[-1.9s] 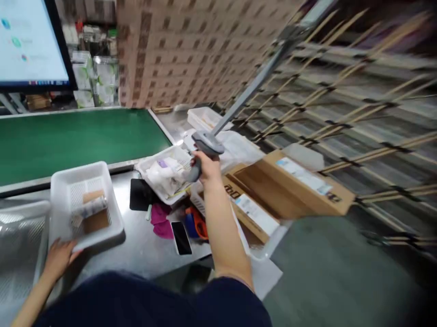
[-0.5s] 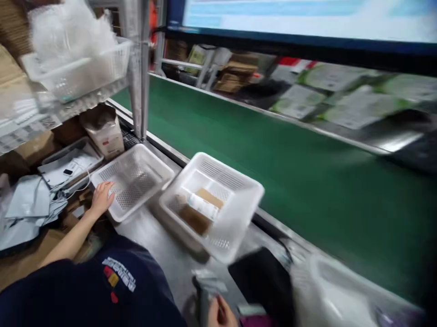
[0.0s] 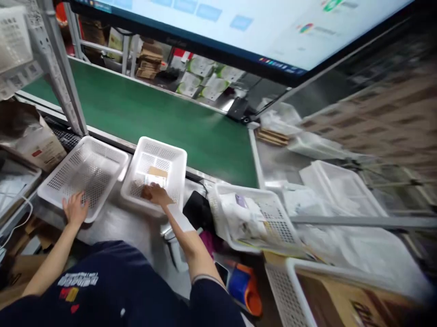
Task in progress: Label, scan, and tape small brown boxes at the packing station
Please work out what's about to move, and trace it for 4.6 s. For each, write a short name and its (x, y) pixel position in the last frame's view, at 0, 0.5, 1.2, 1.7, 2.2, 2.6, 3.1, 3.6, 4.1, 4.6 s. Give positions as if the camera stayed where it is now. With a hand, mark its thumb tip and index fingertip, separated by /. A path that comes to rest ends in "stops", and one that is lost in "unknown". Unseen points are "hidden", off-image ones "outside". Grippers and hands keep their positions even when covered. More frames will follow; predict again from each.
small brown cardboard box: (162, 178) (167, 169) (156, 229) (131, 236) (131, 237) (131, 234) (130, 232) (128, 229) (125, 227) hidden
blue and orange tape dispenser: (244, 288) (244, 288) (244, 288) (244, 288) (244, 288) (244, 288) (238, 275) (187, 261) (141, 242) (143, 245)
white perforated plastic basket: (85, 178) (86, 173) (91, 167) stops
left hand: (87, 198)/(84, 193) (111, 192)/(110, 185) (139, 234)/(138, 199) (124, 228)/(129, 217) (116, 239)/(123, 232) (124, 230)/(121, 228) (125, 228)/(122, 218) unknown

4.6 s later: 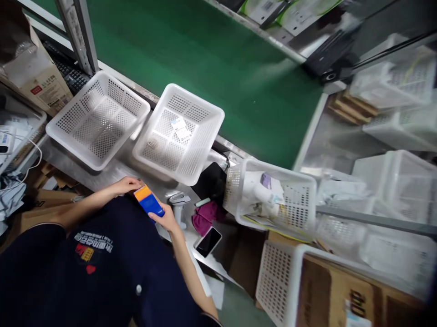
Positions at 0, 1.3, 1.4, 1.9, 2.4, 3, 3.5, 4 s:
small brown cardboard box: hidden (138, 189) (138, 189) (139, 187) (139, 186) (148, 193) stops
blue and orange tape dispenser: (149, 202) (154, 207) (154, 206) (154, 206) (155, 204) (164, 214) (174, 219) (165, 205)
right hand: (147, 213)/(153, 214) (152, 214)/(161, 218) (153, 213)/(160, 218) (152, 212)/(159, 216) (152, 210)/(158, 214) (160, 218)/(167, 224) (168, 221)/(178, 227) (161, 207)/(169, 207)

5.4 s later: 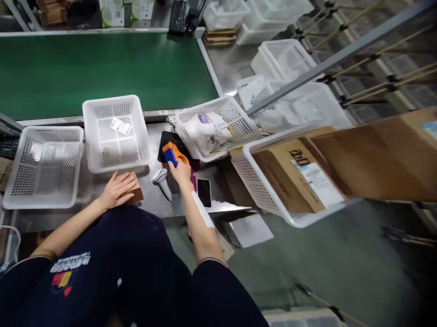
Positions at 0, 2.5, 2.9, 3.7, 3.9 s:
small brown cardboard box: (132, 190) (129, 201) stops
blue and orange tape dispenser: (173, 155) (164, 158) stops
small pale product box: (106, 152) (116, 173) (126, 188) (133, 175) (148, 178)
clear bubble wrap: hidden (82, 169) (106, 182) (109, 191) (115, 191)
left hand: (130, 194)/(134, 185) (85, 185)/(83, 182) (90, 188)/(87, 169) (111, 191)/(115, 191) (113, 193)/(116, 193)
right hand: (171, 162)/(176, 162) (109, 174)/(111, 170) (122, 192)/(122, 187) (132, 179)/(133, 173) (142, 188)/(143, 179)

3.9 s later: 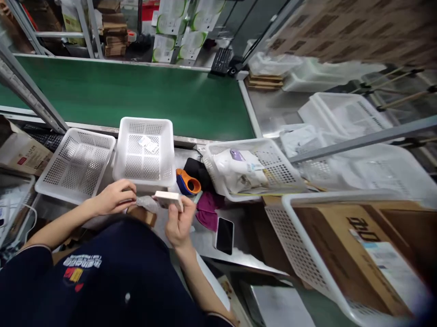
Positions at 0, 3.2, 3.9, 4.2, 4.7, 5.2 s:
small pale product box: (168, 199) (164, 216) (153, 212) (148, 210) (153, 217) (139, 212)
clear bubble wrap: (137, 202) (150, 204) (145, 202) (151, 205) (156, 213) (146, 207)
left hand: (134, 203)/(136, 204) (123, 191)/(132, 190) (126, 190)/(118, 179) (136, 200)/(134, 197) (132, 210)/(127, 211) (123, 214)/(114, 215)
right hand: (165, 206)/(166, 198) (168, 214)/(172, 211) unknown

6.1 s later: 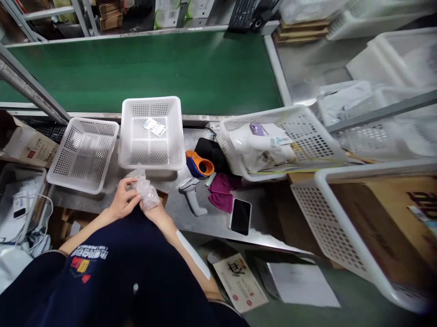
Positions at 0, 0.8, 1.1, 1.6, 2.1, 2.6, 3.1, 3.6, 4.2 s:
clear bubble wrap: (143, 188) (160, 184) (149, 185) (151, 188) (145, 183) (158, 173) (165, 185) (179, 187) (166, 172)
left hand: (141, 196)/(140, 199) (138, 181)/(140, 173) (139, 177)/(141, 170) (142, 186)/(145, 181) (138, 181)/(138, 175) (137, 167)/(145, 165) (154, 174)/(151, 170) (121, 194)/(107, 202) (132, 153)/(151, 153)
right hand: (138, 198)/(139, 192) (150, 188)/(145, 184) (144, 193)/(145, 181) (146, 190)/(146, 186) (158, 188)/(162, 176) (164, 182)/(167, 170) (179, 181)/(172, 183) (216, 201)/(232, 166) (190, 180)/(187, 184)

